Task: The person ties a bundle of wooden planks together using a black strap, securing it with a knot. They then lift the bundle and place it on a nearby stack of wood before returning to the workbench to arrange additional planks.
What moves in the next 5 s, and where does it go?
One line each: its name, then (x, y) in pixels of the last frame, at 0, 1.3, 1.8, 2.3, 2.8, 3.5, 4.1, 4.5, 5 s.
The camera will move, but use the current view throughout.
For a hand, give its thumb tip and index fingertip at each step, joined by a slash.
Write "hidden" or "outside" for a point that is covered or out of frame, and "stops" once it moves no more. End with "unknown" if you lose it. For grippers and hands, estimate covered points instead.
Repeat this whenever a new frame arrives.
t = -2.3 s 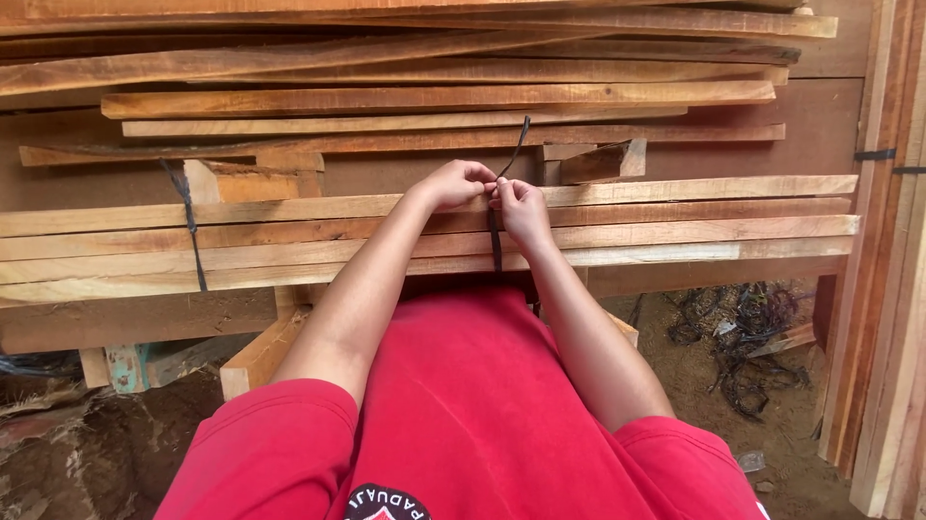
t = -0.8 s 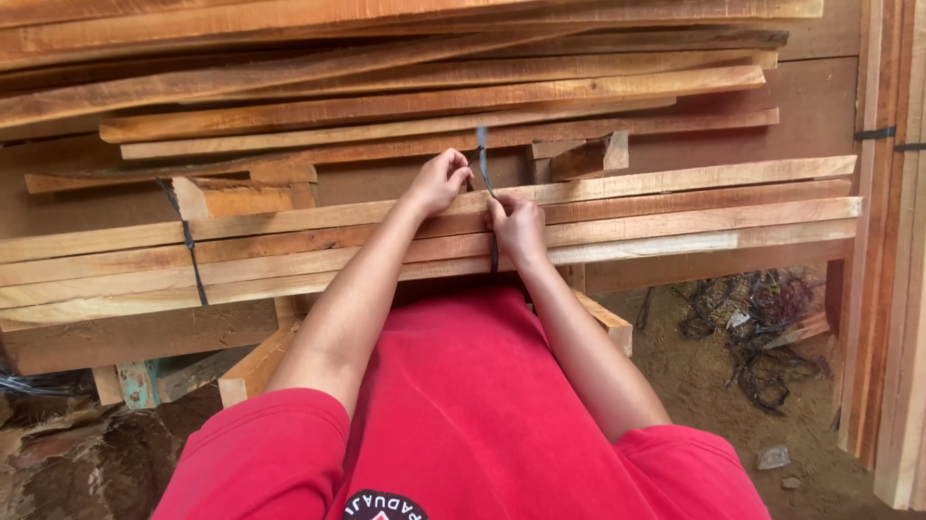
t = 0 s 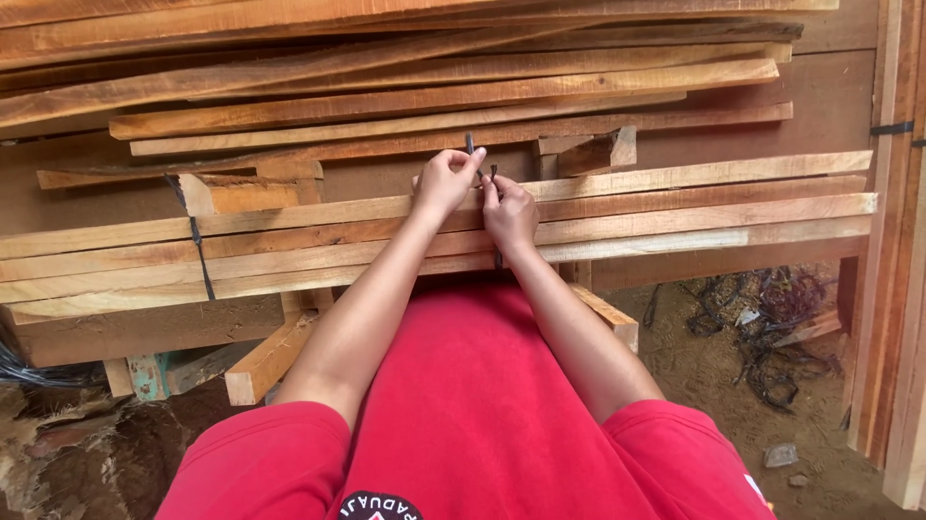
black tying strap: (488, 195) (487, 210) (481, 185) (483, 200) (491, 218) (485, 191) (478, 193) (492, 217) (491, 228)
left hand: (482, 154)/(470, 165) (488, 182)/(480, 187) (481, 165)/(478, 181) (481, 165)/(481, 175) (478, 174)/(480, 188) (490, 159)/(490, 179) (480, 176)/(478, 185) (475, 164)/(475, 179) (472, 164)/(492, 157)
right hand: (488, 183)/(483, 180) (479, 205)/(474, 204) (486, 181)/(478, 185) (482, 204)/(482, 222) (494, 164)/(483, 187) (478, 208)/(478, 221) (482, 203)/(480, 215) (485, 180)/(498, 176) (481, 187)/(476, 193)

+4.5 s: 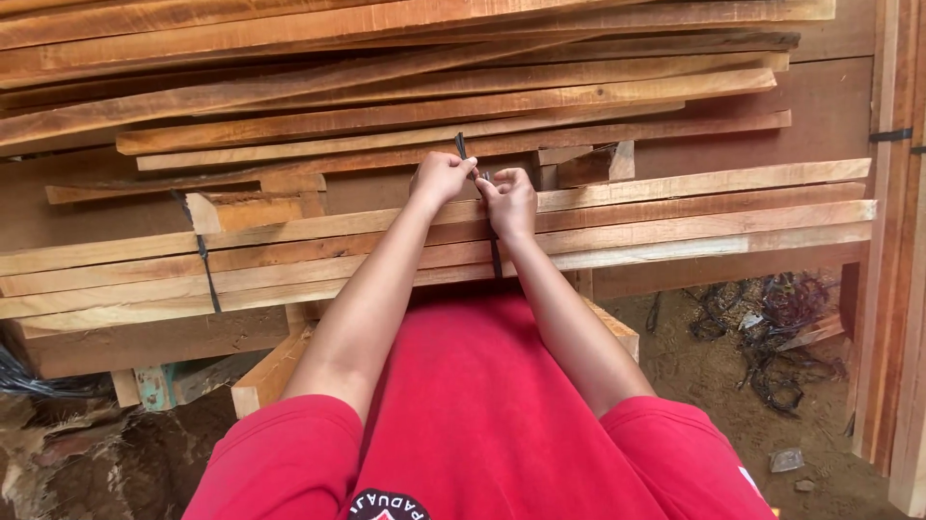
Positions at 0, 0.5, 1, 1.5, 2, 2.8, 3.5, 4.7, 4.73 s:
left hand: (471, 166)/(471, 181) (469, 167)/(488, 159) (471, 196)/(476, 191) (477, 199)/(476, 195) (477, 197)/(476, 193) (479, 197)/(480, 193) (476, 200)/(476, 198) (495, 200)/(492, 191) (495, 199)/(492, 192)
right hand: (482, 183)/(495, 179) (477, 190)/(473, 195) (482, 191)/(478, 190) (482, 188)/(481, 189) (478, 192)/(483, 192) (489, 201)/(491, 202) (480, 206)/(483, 204) (480, 221)/(501, 229) (481, 221)/(500, 229)

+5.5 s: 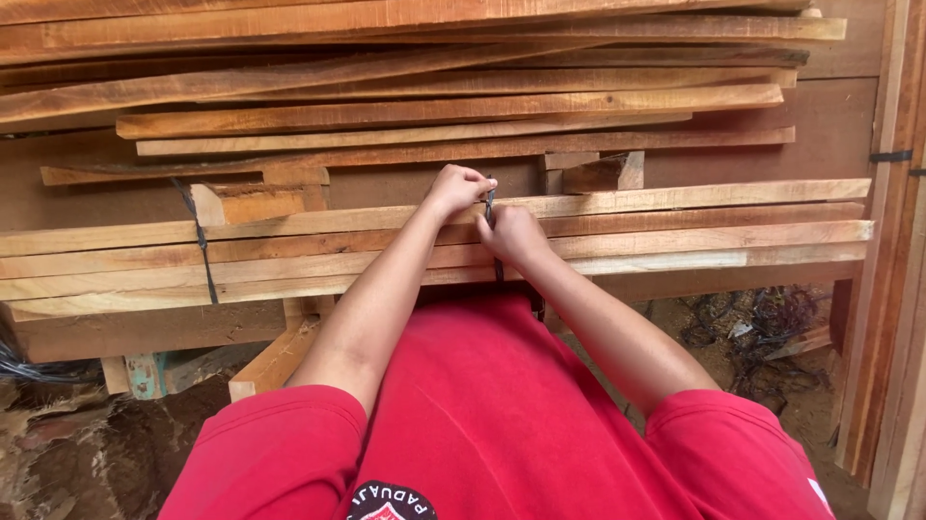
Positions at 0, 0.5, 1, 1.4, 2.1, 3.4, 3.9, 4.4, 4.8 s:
bundle of wooden planks: (422, 246) (422, 246) (409, 250) (393, 236) (382, 231) (362, 231) (370, 236) (377, 230) (380, 237)
black tying strap: (492, 224) (495, 237) (484, 244) (486, 249) (490, 240) (496, 234) (487, 231) hidden hidden
left hand: (493, 190)/(491, 189) (492, 193)/(491, 193) (438, 220)/(424, 197) (403, 233)/(390, 202) (397, 226)/(378, 191) (378, 257)/(403, 255) (377, 258)/(367, 200) (379, 248)/(361, 193) (363, 279)/(396, 292)
right hand: (479, 221)/(497, 233) (487, 218)/(496, 229) (457, 175)/(470, 187) (383, 197)/(424, 205) (395, 216)/(426, 198) (413, 257)/(414, 199) (410, 260)/(406, 203) (429, 253)/(431, 198) (425, 268)/(430, 208)

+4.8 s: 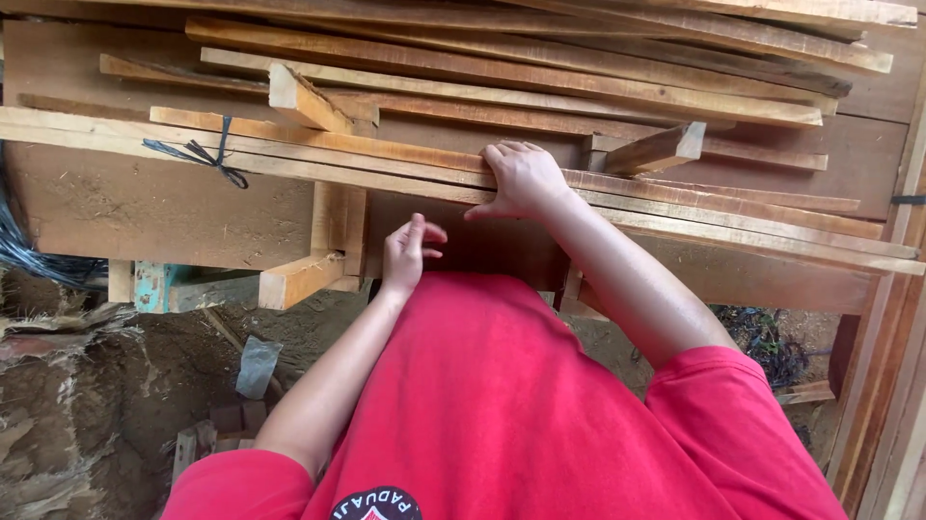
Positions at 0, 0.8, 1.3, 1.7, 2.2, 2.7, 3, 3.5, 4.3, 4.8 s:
bundle of wooden planks: (441, 173) (434, 178) (439, 197) (439, 198) (441, 200) (441, 191) (433, 203) (437, 200) (429, 219) (423, 213)
black tying strap: hidden (541, 211) hidden hidden hidden (571, 192) (544, 233) (545, 219) (536, 231) (533, 227)
left hand: (415, 215)/(442, 236) (434, 152)/(480, 172) (451, 171)/(475, 191) (442, 168)/(468, 191) (384, 228)/(431, 229) (428, 184)/(440, 158) (414, 209)/(433, 186) (387, 227)/(417, 227) (418, 223)/(413, 236) (411, 223)/(410, 231)
right hand: (474, 216)/(488, 159) (475, 227)/(504, 188) (485, 247)/(491, 160) (519, 235)/(514, 177) (502, 241)/(512, 183) (492, 223)/(491, 164) (481, 227)/(488, 173) (468, 177)/(491, 161) (495, 197)/(520, 189) (492, 196)/(517, 194)

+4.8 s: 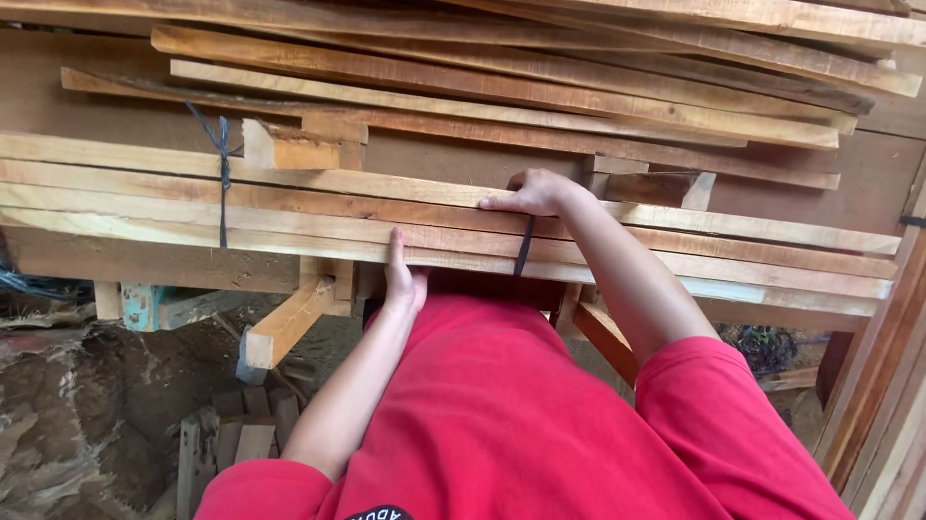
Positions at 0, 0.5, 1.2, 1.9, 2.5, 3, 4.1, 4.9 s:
bundle of wooden planks: (412, 221) (411, 225) (408, 220) (415, 225) (414, 228) (409, 215) (396, 218) (386, 227)
left hand: (400, 232)/(399, 236) (389, 234)/(390, 238) (389, 232)/(399, 232) (390, 235)/(401, 237) (386, 233)/(401, 231) (365, 244)/(400, 238) (328, 274)/(370, 250) (328, 279)/(369, 254)
right hand: (483, 209)/(511, 203) (477, 216)/(502, 200) (477, 203)/(501, 199) (483, 205)/(507, 205) (515, 228)/(537, 209) (518, 221)/(538, 209) (532, 226)/(544, 207) (521, 233)/(535, 214)

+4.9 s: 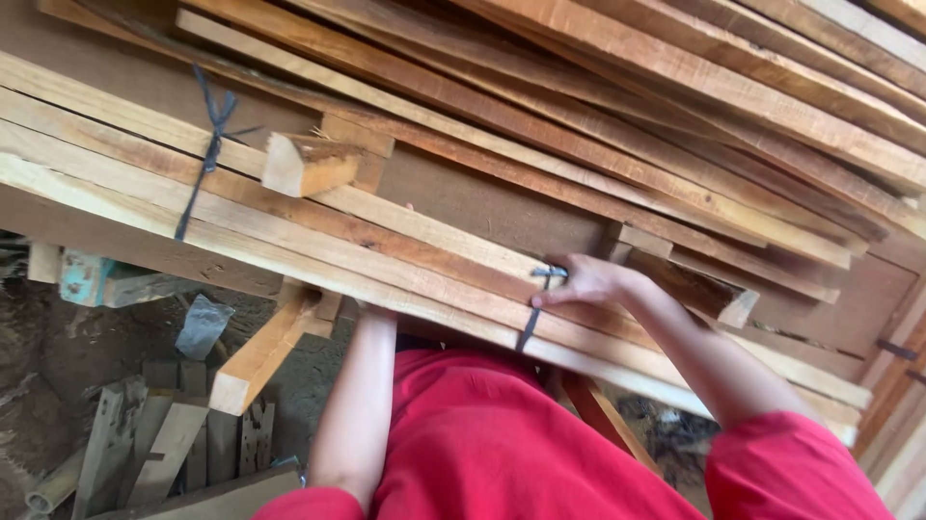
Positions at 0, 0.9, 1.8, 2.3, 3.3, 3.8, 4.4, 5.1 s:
bundle of wooden planks: (391, 260) (429, 256) (673, 396) (775, 395) (835, 370) (857, 360) (876, 361) (842, 333)
black tying strap: (538, 303) (677, 419) outside outside (730, 461) (724, 442) (759, 432) (757, 431)
left hand: (317, 303)/(365, 279) (308, 274)/(365, 259) (506, 327)/(545, 315) (708, 314)/(717, 309) outside/(855, 286) outside/(897, 272) (917, 355)/(845, 313) (768, 342)/(731, 327)
right hand: (533, 301)/(547, 279) (670, 433)/(709, 331) outside outside (761, 475)/(721, 454) (775, 461)/(714, 439) (779, 484)/(723, 456) (773, 481)/(724, 466)

